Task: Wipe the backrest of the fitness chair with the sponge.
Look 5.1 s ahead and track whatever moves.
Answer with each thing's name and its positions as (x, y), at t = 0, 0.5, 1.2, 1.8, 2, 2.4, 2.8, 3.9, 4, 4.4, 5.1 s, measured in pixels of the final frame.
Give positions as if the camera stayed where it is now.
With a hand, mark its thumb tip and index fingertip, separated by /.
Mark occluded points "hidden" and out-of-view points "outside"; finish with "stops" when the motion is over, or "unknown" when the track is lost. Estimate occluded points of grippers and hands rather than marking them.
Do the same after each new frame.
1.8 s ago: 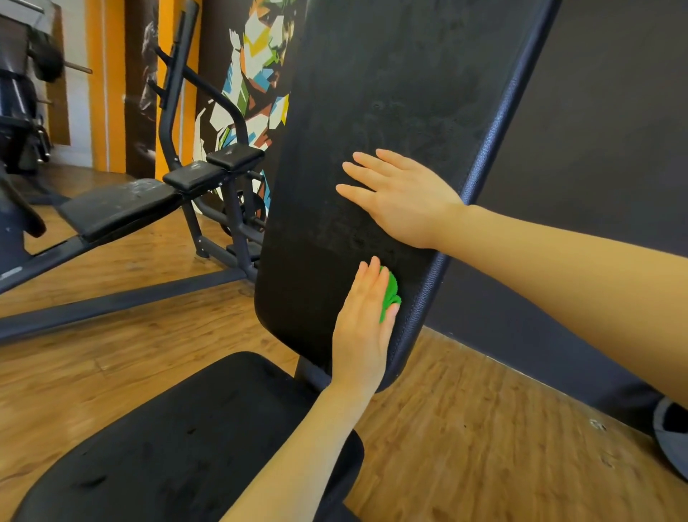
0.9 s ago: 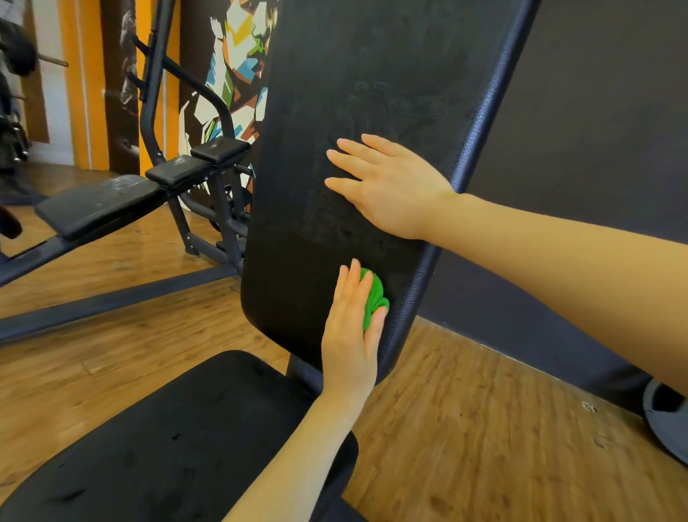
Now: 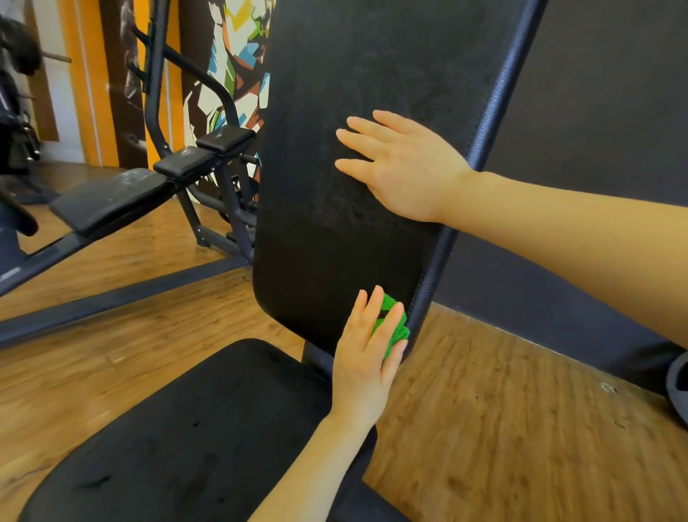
green and black sponge: (391, 323) (404, 331) (314, 300) (263, 169) (267, 129) outside outside outside outside outside outside
left hand: (398, 332)/(394, 299) (409, 357)/(427, 325) (310, 319)/(317, 276) (276, 166)/(268, 119) (279, 129)/(274, 79) outside outside outside outside outside outside
right hand: (369, 170)/(342, 147) (368, 169)/(343, 146) (372, 174)/(346, 151) (373, 185)/(348, 155) (372, 186)/(349, 154) (384, 59)/(369, 21) outside outside outside outside outside

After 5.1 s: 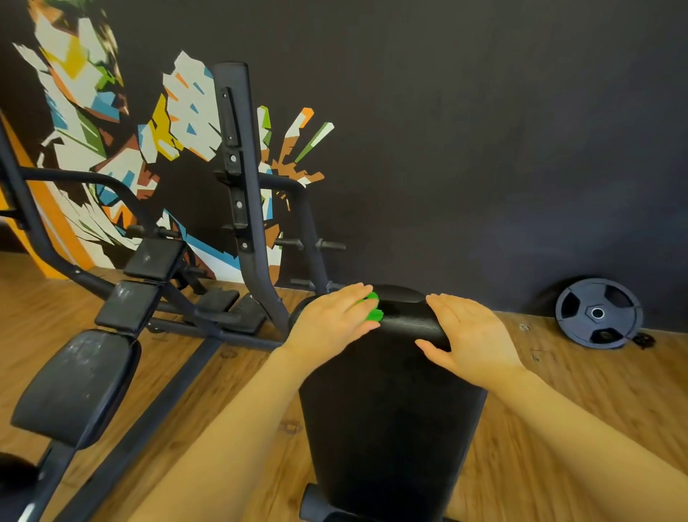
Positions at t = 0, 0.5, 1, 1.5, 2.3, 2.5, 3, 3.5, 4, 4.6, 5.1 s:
green and black sponge: (369, 308) (413, 312) (383, 325) (406, 331) (446, 341) (482, 347) (424, 323) (474, 341) (474, 344) (478, 340) (488, 350)
left hand: (371, 320)/(368, 300) (420, 326)/(416, 306) (354, 323)/(352, 280) (349, 337)/(351, 295) (377, 333)/(375, 296) (376, 333)/(374, 296) (374, 333)/(372, 295) (377, 331)/(373, 297) (421, 325)/(411, 302) (433, 335)/(420, 304) (451, 353)/(432, 315)
right hand: (419, 340)/(434, 306) (429, 336)/(443, 297) (378, 327)/(383, 291) (406, 351)/(401, 313) (430, 348)/(436, 311) (461, 350)/(470, 312) (408, 322)/(409, 295) (459, 341)/(462, 310) (460, 344)/(457, 311) (465, 337)/(471, 307) (484, 352)/(495, 318)

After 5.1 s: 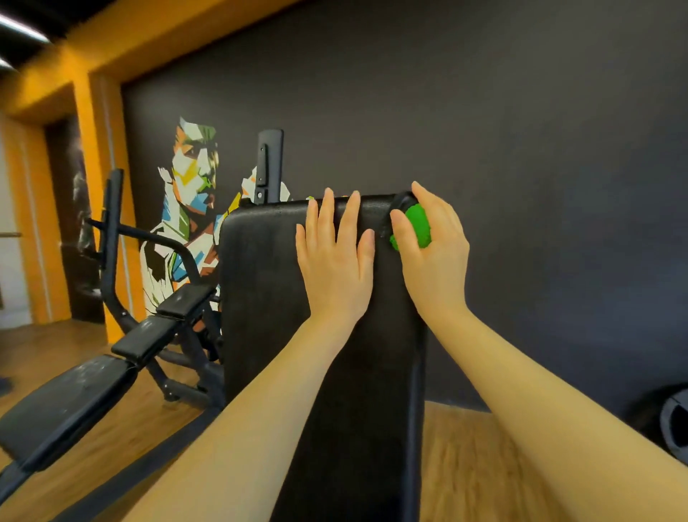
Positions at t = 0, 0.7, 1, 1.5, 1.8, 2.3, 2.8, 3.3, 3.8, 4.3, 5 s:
green and black sponge: (411, 225) (414, 221) (422, 253) (417, 214) (437, 237) (438, 283) (428, 286) (427, 315) (427, 366) (429, 323) (426, 401)
left hand: (366, 227)/(351, 195) (362, 225)/(351, 191) (363, 229)/(352, 195) (361, 232)/(351, 199) (361, 232)/(350, 199) (360, 234)/(350, 200) (359, 232)/(350, 199) (362, 295)/(356, 256) (369, 313)/(360, 271) (370, 314)/(360, 272) (367, 334)/(361, 289)
right hand: (398, 213)/(415, 184) (402, 211)/(418, 181) (414, 245)/(432, 212) (421, 194)/(401, 204) (419, 218)/(417, 201) (431, 265)/(442, 235) (409, 277)/(434, 242) (412, 308)/(433, 272) (410, 357)/(432, 318) (410, 312)/(433, 277) (405, 389)/(430, 349)

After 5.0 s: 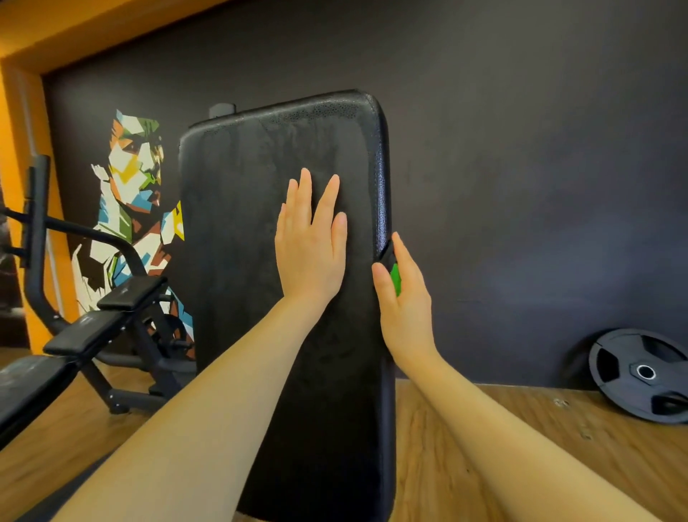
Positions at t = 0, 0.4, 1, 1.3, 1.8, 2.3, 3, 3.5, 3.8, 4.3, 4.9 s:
green and black sponge: (394, 276) (395, 273) (397, 326) (398, 289) (398, 363) (413, 367) (401, 423) (399, 376) (400, 448) (400, 444) (396, 499)
left hand: (337, 214)/(329, 181) (342, 282)/(334, 244) (344, 282)/(335, 247) (343, 282)/(335, 247) (344, 284)/(335, 248) (342, 346)/(338, 308) (349, 354)/(340, 316) (347, 354)/(340, 316) (350, 355)/(341, 317) (346, 409)/(343, 369) (343, 440)/(340, 397)
right hand: (375, 263)/(395, 232) (377, 255)/(395, 227) (374, 307)/(396, 275) (372, 271)/(398, 243) (373, 343)/(398, 309) (390, 348)/(409, 318) (391, 396)/(404, 370) (393, 356)/(401, 332) (393, 431)/(403, 397) (383, 425)/(402, 392) (377, 484)/(402, 444)

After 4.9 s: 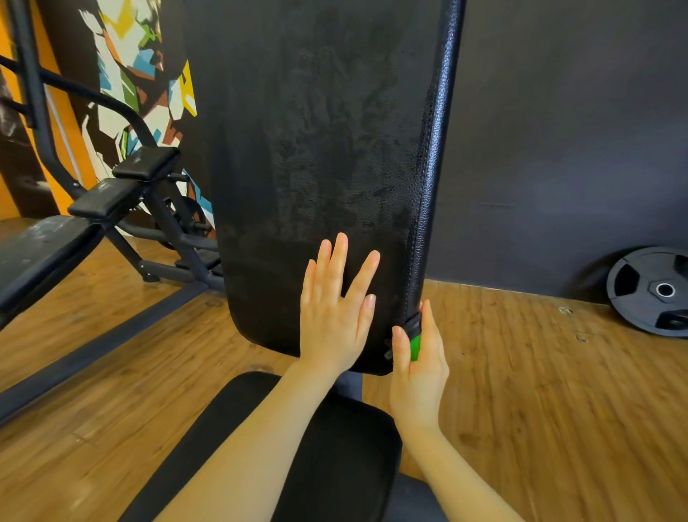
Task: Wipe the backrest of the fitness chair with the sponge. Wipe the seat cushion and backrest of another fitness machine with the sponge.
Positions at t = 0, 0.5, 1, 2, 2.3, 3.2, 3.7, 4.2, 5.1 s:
green and black sponge: (414, 342) (427, 304) (421, 329) outside outside hidden hidden hidden hidden
left hand: (366, 287)/(367, 245) (367, 287)/(367, 245) (367, 291)/(366, 248) outside outside unknown
right hand: (397, 327)/(426, 298) (422, 283)/(434, 260) (406, 313)/(424, 287) outside outside unknown

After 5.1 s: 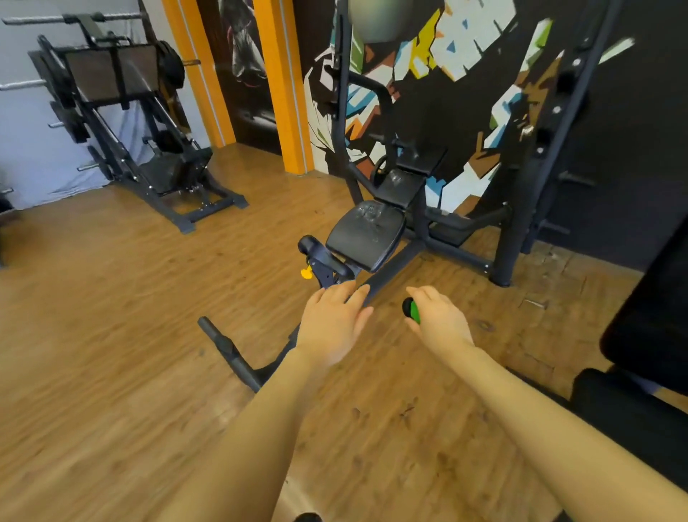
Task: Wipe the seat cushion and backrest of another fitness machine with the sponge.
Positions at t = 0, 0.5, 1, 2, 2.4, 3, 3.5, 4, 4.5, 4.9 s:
green and black sponge: (413, 310) (380, 242) (411, 180) (421, 144) (431, 148) stops
left hand: (367, 306)/(360, 296) (343, 207)/(343, 203) (386, 163)/(386, 156) (406, 134)/(407, 132) (413, 141)/(412, 143) (416, 145)/(415, 145) (417, 151)/(419, 145) stops
right hand: (404, 315)/(407, 285) (374, 242)/(383, 223) (407, 179)/(412, 167) (417, 143)/(421, 137) (426, 147)/(431, 142) stops

